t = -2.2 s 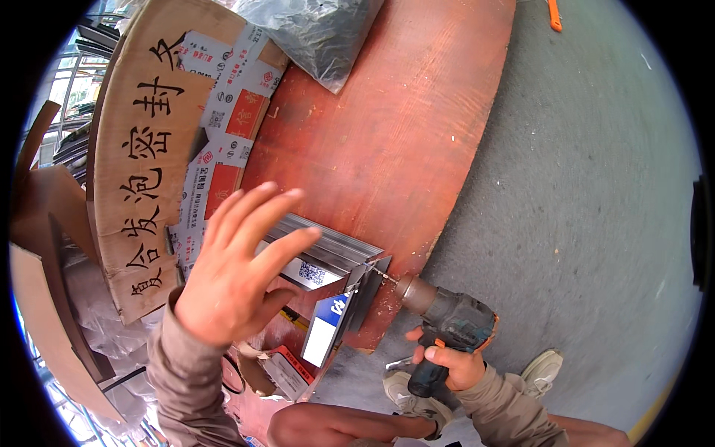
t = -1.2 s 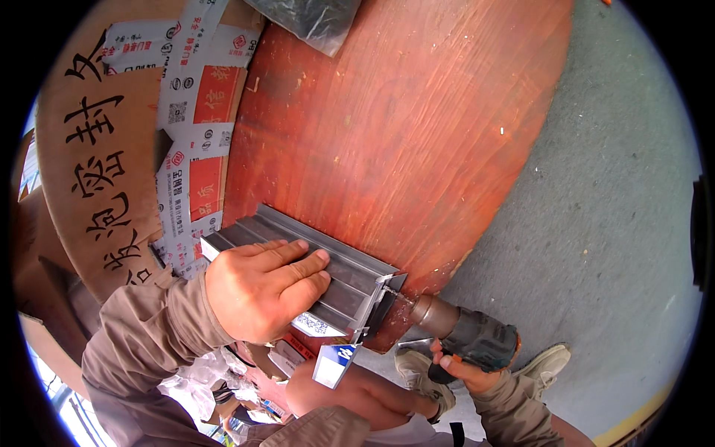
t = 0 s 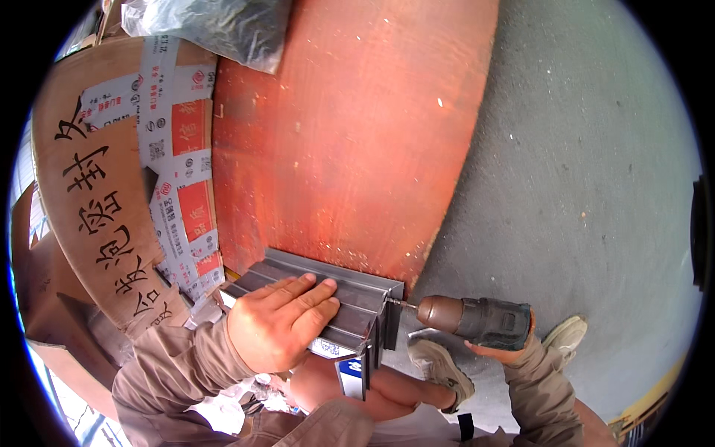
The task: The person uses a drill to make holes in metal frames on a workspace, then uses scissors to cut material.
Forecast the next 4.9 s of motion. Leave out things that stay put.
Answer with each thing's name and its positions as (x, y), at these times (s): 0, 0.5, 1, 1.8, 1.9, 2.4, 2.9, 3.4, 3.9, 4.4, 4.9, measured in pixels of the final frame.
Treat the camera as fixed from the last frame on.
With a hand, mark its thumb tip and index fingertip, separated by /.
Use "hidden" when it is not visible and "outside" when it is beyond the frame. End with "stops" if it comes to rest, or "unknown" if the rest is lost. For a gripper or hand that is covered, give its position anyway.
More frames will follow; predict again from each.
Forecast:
cordless drill: (489, 323) (504, 329) (514, 342) (510, 340) (504, 338) (488, 311) (561, 202) outside stops
L-shaped metal frame corner: (346, 313) (357, 326) (354, 329) (356, 328) (354, 326) (360, 322) (371, 258) (386, 260) (387, 271) (322, 344) (358, 399)
left hand: (290, 337)/(316, 302) (310, 341)/(339, 312) (317, 348)/(339, 322) (317, 349)/(339, 325) (312, 347)/(338, 322) (307, 329)/(340, 288) (314, 261)/(306, 230) (342, 262)/(336, 226) (335, 269)/(326, 240) (264, 280)/(256, 259) (323, 356)/(325, 370)
right hand: (454, 349)/(460, 314) (470, 364)/(466, 321) (473, 361)/(466, 339) (481, 351)/(462, 322) (474, 349)/(458, 318) (471, 309)/(458, 273) (535, 196)/(558, 161) (435, 227)/(441, 200) (437, 219)/(441, 207) (384, 325)/(354, 290) (412, 315)/(414, 266)

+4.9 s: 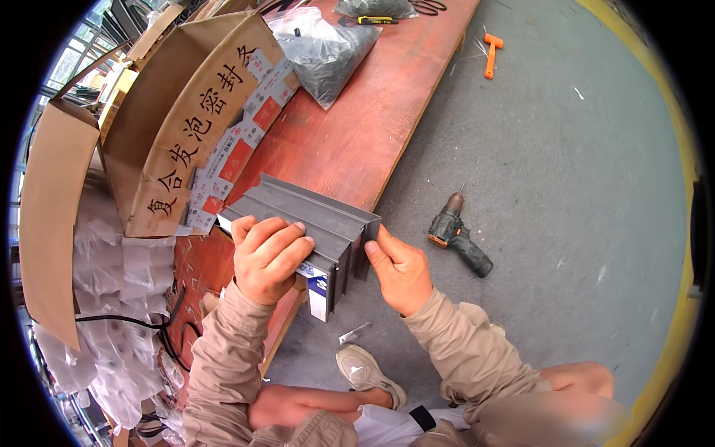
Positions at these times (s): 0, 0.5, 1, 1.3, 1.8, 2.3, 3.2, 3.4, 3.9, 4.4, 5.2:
cordless drill: (448, 228) (447, 218) (469, 207) (483, 204) (489, 199) hidden hidden hidden hidden hidden (154, 417)
L-shaped metal frame corner: (324, 237) (318, 227) (281, 220) stops
small box of drill bits: (205, 317) (205, 317) (205, 317) (225, 315) (205, 306) (197, 318) stops
left hand: (291, 252)/(297, 240) (305, 208)/(325, 187) (213, 337)/(211, 328) (272, 342)/(266, 335) (265, 327)/(250, 316) (300, 374)/(289, 368) (254, 355)/(249, 354) (259, 352)/(252, 352) (259, 349)/(251, 348) (257, 348)/(251, 346) (326, 435)/(326, 439)
right hand: (356, 243)/(359, 219) (446, 232)/(452, 206) (476, 238)/(477, 200) (491, 237)/(490, 197) (478, 219)/(476, 180) (377, 246)/(348, 215) (314, 290)/(285, 271) (307, 292)/(279, 274) (302, 294)/(279, 278) (303, 291)/(282, 277) (173, 394)/(169, 388)

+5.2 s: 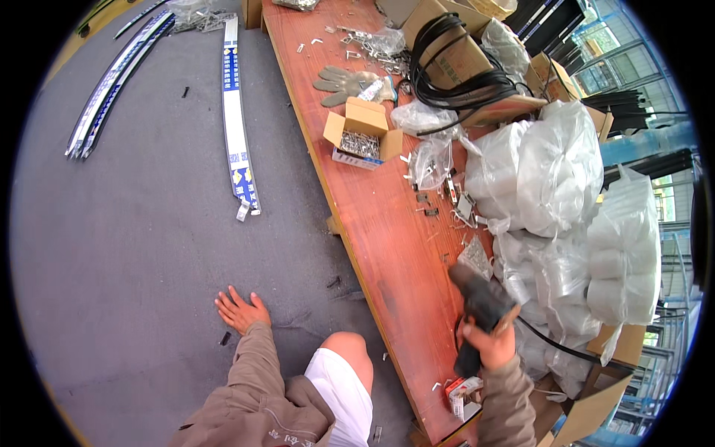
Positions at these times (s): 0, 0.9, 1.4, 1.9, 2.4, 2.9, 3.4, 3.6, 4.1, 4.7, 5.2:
cordless drill: (485, 302) (408, 84) (486, 203) outside outside outside outside outside outside outside outside
left hand: (229, 292)/(222, 286) (237, 310)/(226, 304) (224, 296)/(213, 290) (231, 262)/(223, 248) (430, 442)/(440, 432) (368, 398)/(371, 394) (365, 402)/(368, 398) (394, 413)/(392, 409) (463, 428)/(464, 423) (379, 416)/(377, 411) (343, 408)/(344, 404)
right hand: (458, 329)/(461, 304) (393, 106)/(392, 105) (447, 243)/(447, 216) outside outside outside outside/(359, 444) outside/(379, 442) outside/(416, 442) (367, 446)/(372, 438) (345, 435)/(342, 432)

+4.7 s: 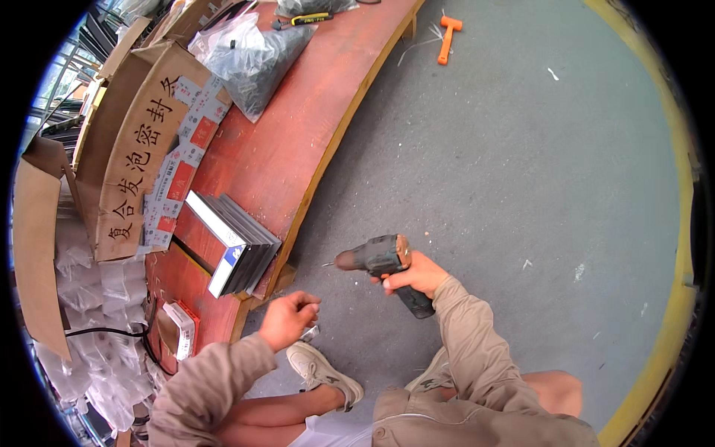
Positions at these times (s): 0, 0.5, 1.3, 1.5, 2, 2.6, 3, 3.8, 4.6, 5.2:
cordless drill: (382, 256) (428, 241) (418, 239) (424, 238) stops
L-shaped metal frame corner: (241, 246) (241, 246) (241, 246) (241, 246) (241, 246) (241, 246) (241, 246) (241, 246) (241, 246) (251, 207)
black-handled scissors: outside outside outside outside outside outside outside outside (474, 144) (335, 253)
left hand: (306, 305)/(308, 300) (370, 283)/(366, 279) (366, 283)/(361, 279) (371, 283)/(367, 278) (369, 281)/(363, 276) (385, 262)/(378, 261) (356, 133)/(343, 108) (361, 156)/(360, 126) (420, 160)/(427, 142) (259, 226)/(241, 221)
right hand: (378, 279)/(369, 263) (413, 257)/(415, 255) (405, 251)/(408, 250) (411, 249)/(414, 248) (407, 246)/(409, 245) (412, 248)/(415, 246) (428, 232)/(444, 228) (385, 12)/(391, 8) (458, 160)/(460, 158) (351, 243)/(370, 217)

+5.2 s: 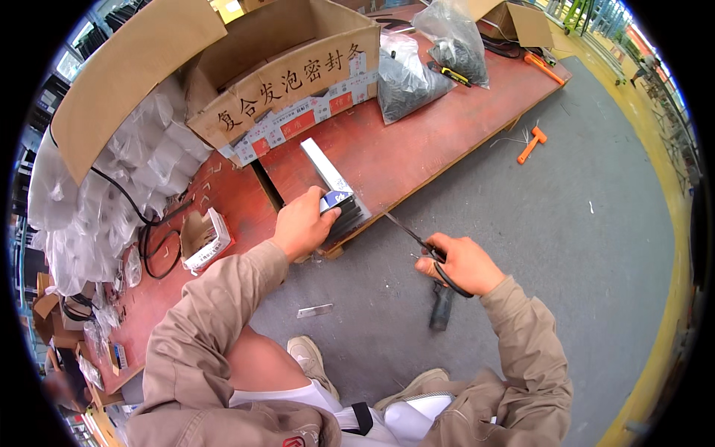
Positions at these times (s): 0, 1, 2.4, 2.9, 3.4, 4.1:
L-shaped metal frame corner: (338, 198) (344, 185) (364, 191) (359, 186) (346, 173) (347, 180)
black-handled scissors: (430, 250) (387, 250) (393, 245) (382, 252) (406, 241) (396, 255)
left hand: (329, 215)/(312, 204) (357, 210)/(340, 202) (365, 212)/(350, 206) (359, 204)/(345, 203) (346, 200)/(330, 192) (352, 215)/(325, 201)
right hand: (407, 260)/(421, 250) (369, 257)/(395, 238) (386, 244)/(395, 266) (384, 240)/(370, 270) (381, 245)/(400, 236) (367, 252)/(392, 258)

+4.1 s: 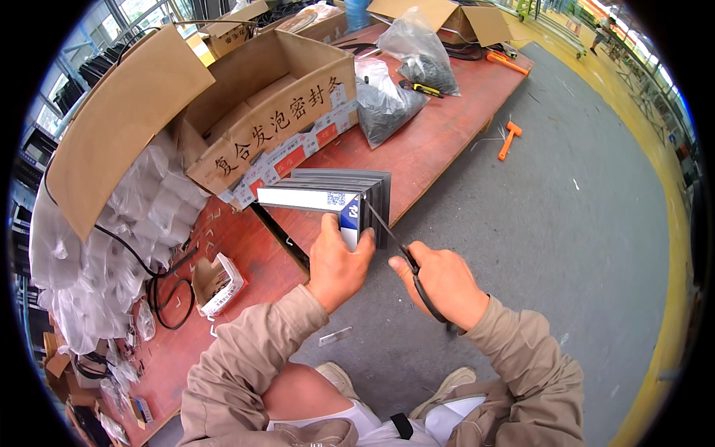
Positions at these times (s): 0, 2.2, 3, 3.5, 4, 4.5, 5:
cordless drill: hidden (460, 284) (439, 288) (426, 293) (362, 306) (359, 316) (355, 318)
L-shaped metal frame corner: (351, 201) (342, 227) (342, 227) (342, 227) (342, 227) (335, 229) (322, 229)
black-handled scissors: (409, 259) (407, 188) stops
left hand: (361, 232)/(334, 223) (370, 306)/(377, 300) (374, 249)/(379, 248) (368, 242)/(373, 251) (313, 199)/(314, 191) (334, 200)/(330, 197) (321, 177)/(286, 166)
right hand: (382, 262)/(405, 264) (442, 299)/(446, 299) (418, 299)/(417, 289) (401, 309)/(405, 291) (345, 315)/(355, 297) (335, 331)/(351, 298) (336, 322)/(346, 299)

